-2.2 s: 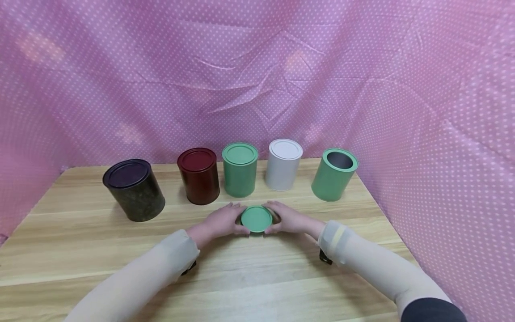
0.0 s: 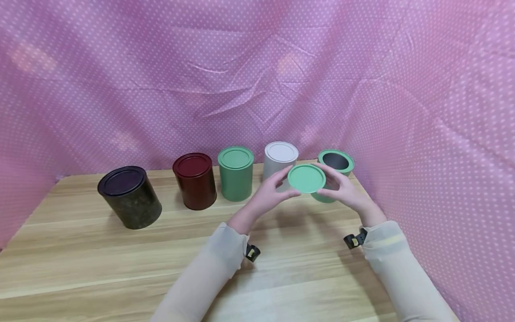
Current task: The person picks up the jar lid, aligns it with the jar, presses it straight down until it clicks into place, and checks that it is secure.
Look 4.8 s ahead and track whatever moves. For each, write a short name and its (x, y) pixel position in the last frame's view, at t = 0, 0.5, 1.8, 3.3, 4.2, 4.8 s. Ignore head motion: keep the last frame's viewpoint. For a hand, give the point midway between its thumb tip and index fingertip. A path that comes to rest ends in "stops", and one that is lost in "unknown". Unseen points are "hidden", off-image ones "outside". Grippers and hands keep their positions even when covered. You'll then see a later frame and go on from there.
green round jar lid: (307, 178) (324, 170) (338, 156) stops
left hand: (293, 178) (309, 169) (326, 156) stops
right hand: (311, 177) (327, 168) (343, 157) (338, 160) stops

